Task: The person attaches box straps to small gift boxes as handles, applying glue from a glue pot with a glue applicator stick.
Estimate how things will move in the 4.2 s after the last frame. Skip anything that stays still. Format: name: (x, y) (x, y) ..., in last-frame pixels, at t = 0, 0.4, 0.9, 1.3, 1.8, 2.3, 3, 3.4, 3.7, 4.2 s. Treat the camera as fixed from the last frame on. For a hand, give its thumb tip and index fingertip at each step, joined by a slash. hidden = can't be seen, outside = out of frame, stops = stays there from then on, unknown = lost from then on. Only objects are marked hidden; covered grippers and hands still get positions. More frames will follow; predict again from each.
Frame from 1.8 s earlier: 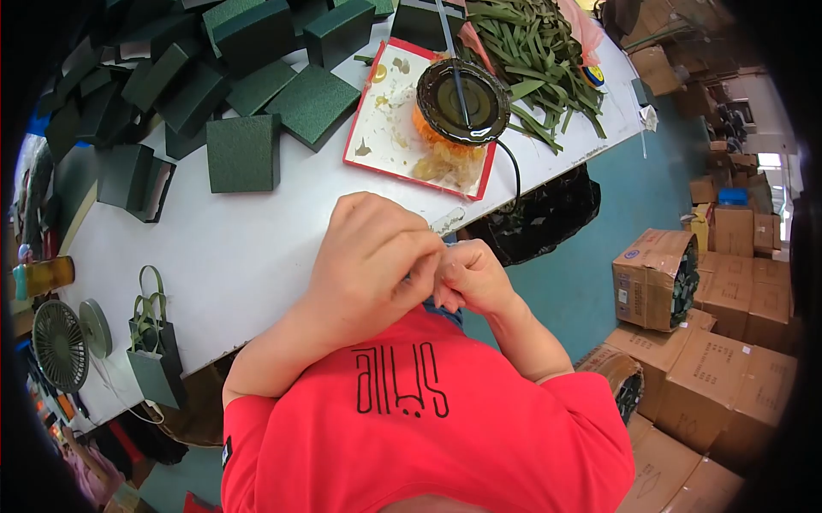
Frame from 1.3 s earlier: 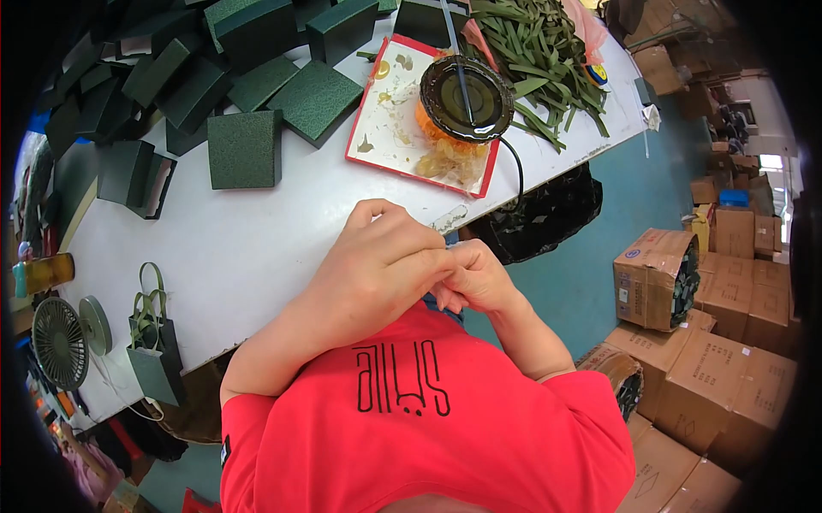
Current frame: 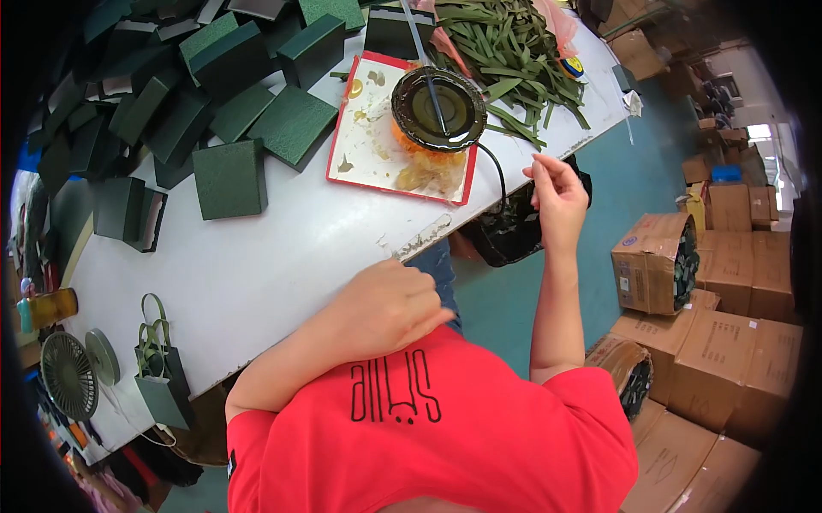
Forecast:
dark green gift box: (230, 180) (230, 180) (272, 225) (247, 225) (246, 229) (252, 246) (277, 243) (277, 241) (277, 240) hidden
olive green ribbon strap: hidden hidden hidden hidden hidden (496, 114) (498, 111) (559, 158) (460, 193) (453, 191)
left hand: (427, 314)/(421, 309) (284, 207)/(271, 163) (267, 265)/(272, 195) (273, 253)/(250, 216) (269, 237)/(222, 198) (267, 276)/(240, 205) (286, 277)/(265, 203) unknown
right hand: (535, 163)/(530, 159) (517, 118)/(518, 107) (505, 96)/(502, 88) (511, 92)/(516, 86) (497, 100)/(497, 97) (513, 97)/(510, 91) (518, 89)/(515, 82) (572, 142)/(570, 125) (472, 167)/(465, 172) (462, 150)/(460, 163)

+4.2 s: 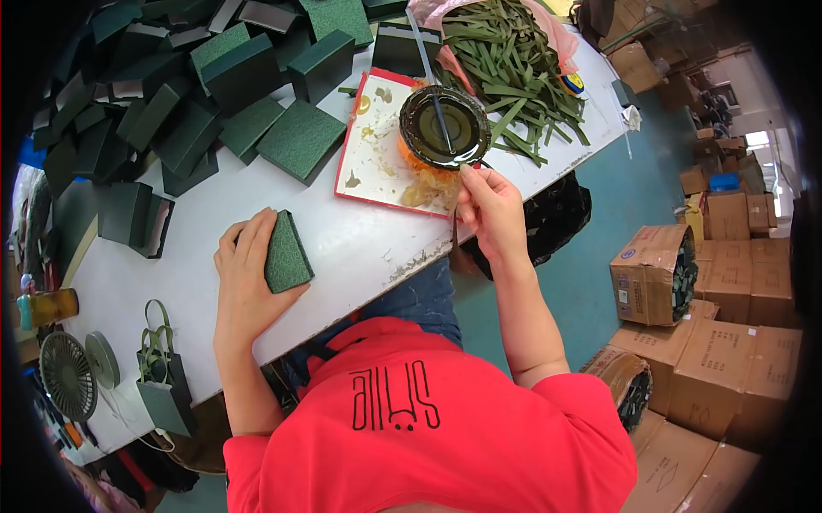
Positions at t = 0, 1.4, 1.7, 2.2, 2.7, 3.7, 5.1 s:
dark green gift box: hidden (336, 290) (328, 275) (337, 277) (302, 281) (348, 280) (348, 299)
olive green ribbon strap: (457, 208) (372, 306) (374, 288) (401, 278) (404, 260) (441, 247) (435, 313)
right hand: (467, 168)/(465, 181) (363, 306)/(386, 316) (378, 279)/(382, 285) (422, 262)/(398, 254) (487, 211)/(472, 205) (473, 168)/(465, 182) (389, 259)/(386, 270)

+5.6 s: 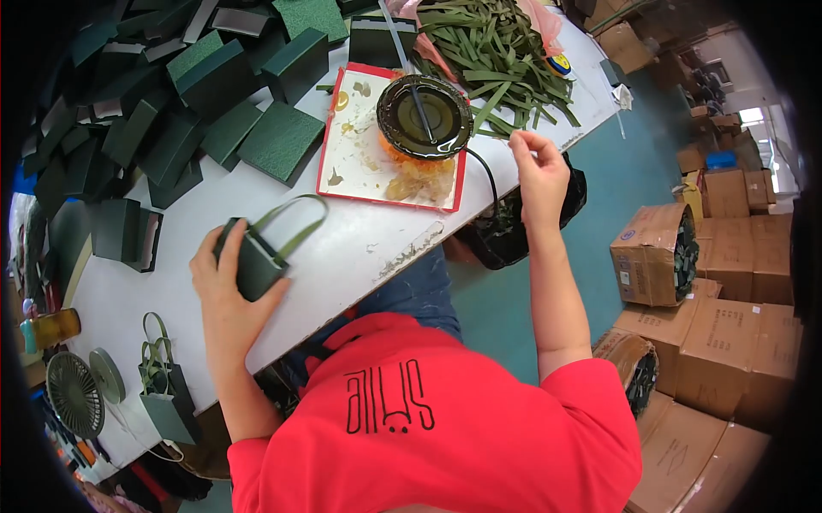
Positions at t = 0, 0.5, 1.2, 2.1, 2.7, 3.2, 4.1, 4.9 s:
dark green gift box: (253, 260) (251, 263) (249, 275) (255, 277) (258, 279) (300, 282) (322, 287) (322, 275)
olive green ribbon strap: (317, 205) (188, 222) (256, 284) (256, 285) (256, 285) (295, 290) (321, 295) (321, 284)
olive green ribbon strap: hidden hidden (486, 108) (451, 203) (452, 205) (362, 288) (353, 300) (363, 281)
left hand: (279, 286)/(244, 225) (220, 278)/(213, 282) (276, 310)/(261, 254) unknown
right hand: (513, 138)/(513, 135) (485, 91)/(482, 76) (501, 81)/(499, 80) (459, 158)/(455, 174) (460, 157)/(459, 171) (373, 278)/(379, 286) (343, 300)/(358, 311) (365, 288)/(382, 286)

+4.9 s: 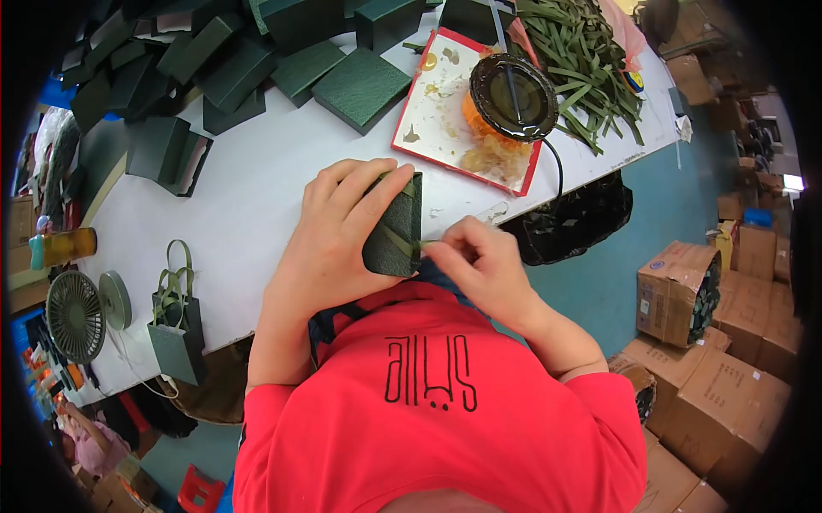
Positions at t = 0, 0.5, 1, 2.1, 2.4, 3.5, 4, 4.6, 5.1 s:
dark green gift box: (394, 227) (390, 224) (405, 230) (361, 221) (351, 224) hidden (401, 246) (405, 263) (397, 249)
olive green ribbon strap: (392, 236) (388, 232) (403, 240) (361, 230) (349, 233) hidden (399, 255) (403, 264) (394, 256)
olive green ribbon strap: (430, 244) (436, 239) (438, 247) (469, 220) (458, 221) (476, 212) (444, 250) (437, 281) (457, 228)
left hand: (395, 260)/(409, 174) (395, 259)/(405, 170) (405, 266)/(422, 176) (370, 261)/(359, 170) (359, 263)/(344, 173) unknown
right hand: (432, 250)/(447, 253) (493, 214)/(488, 214) (448, 243)/(448, 237) (536, 197)/(514, 186) (544, 190)/(532, 187) (540, 142)/(539, 158) (459, 224)/(461, 232) (434, 230)/(447, 241) (460, 199)/(443, 209)

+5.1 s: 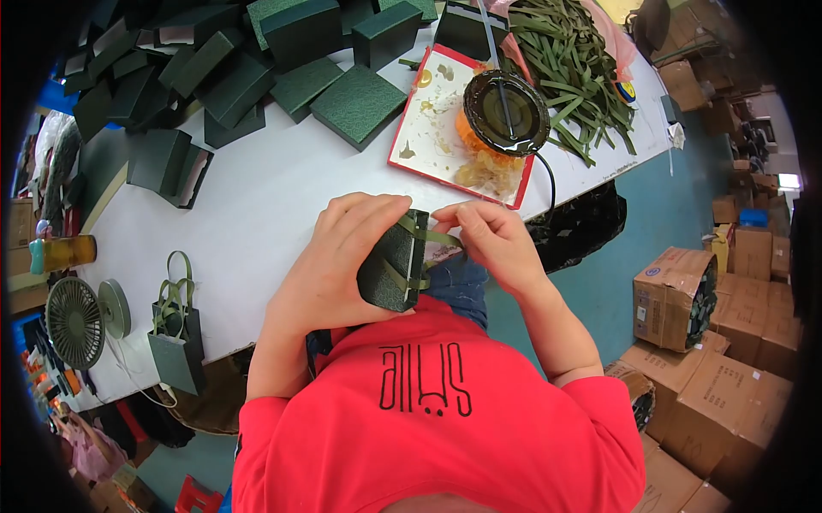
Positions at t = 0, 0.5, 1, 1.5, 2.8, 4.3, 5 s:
dark green gift box: (393, 263) (293, 233) (137, 345) (155, 347) stops
dark green gift box: (358, 106) (358, 106) (358, 106) (358, 106) (306, 207) (370, 235) (382, 242)
olive green ribbon strap: (390, 271) (360, 198) (143, 294) hidden (153, 268) stops
olive green ribbon strap: (451, 242) (349, 230) (157, 308) hidden (161, 283) stops
olive green ribbon strap: hidden hidden hidden hidden (515, 212) (418, 263) (407, 274)
left hand: (400, 299)/(409, 204) (310, 274)/(285, 198) (145, 327)/(112, 328) (175, 246)/(145, 231) (303, 251)/(331, 205) (378, 282)/(376, 179) (384, 285)/(393, 190)
right hand: (454, 214)/(438, 224) (563, 164)/(557, 165) (569, 106)/(569, 90) (573, 82)/(575, 77) (543, 177)/(534, 180) (422, 263)/(427, 268) (402, 271)/(420, 280)

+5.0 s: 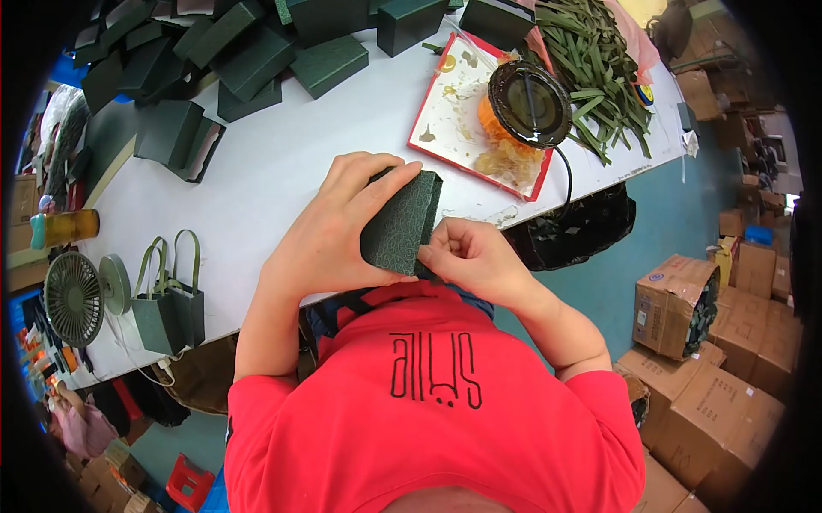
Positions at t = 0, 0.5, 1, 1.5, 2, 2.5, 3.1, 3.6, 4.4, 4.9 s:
dark green gift box: (401, 223) (405, 226) (403, 206) (363, 213) (381, 216) (385, 217) (406, 230) (409, 238) (398, 237) (414, 245)
olive green ribbon strap: (424, 258) (431, 256) (449, 236) (468, 221) (478, 206) (477, 206) (445, 268) (452, 274) (466, 244) (451, 260)
left hand: (400, 268)/(418, 170) (403, 263)/(419, 173) (416, 250)/(409, 146) (376, 257)/(366, 159) (389, 263)/(385, 161) (395, 265)/(391, 162) (414, 277)/(422, 174) (410, 279)/(432, 183) (407, 283)/(409, 170) (412, 281)/(435, 188)
right hand: (419, 255)/(437, 266) (425, 253)/(432, 264) (439, 255)/(413, 260) (559, 197)/(541, 182) (557, 156)/(548, 162) (547, 150)/(542, 163) (461, 212)/(463, 222) (445, 215)/(455, 228) (475, 195)/(452, 204) (444, 217)/(447, 230)

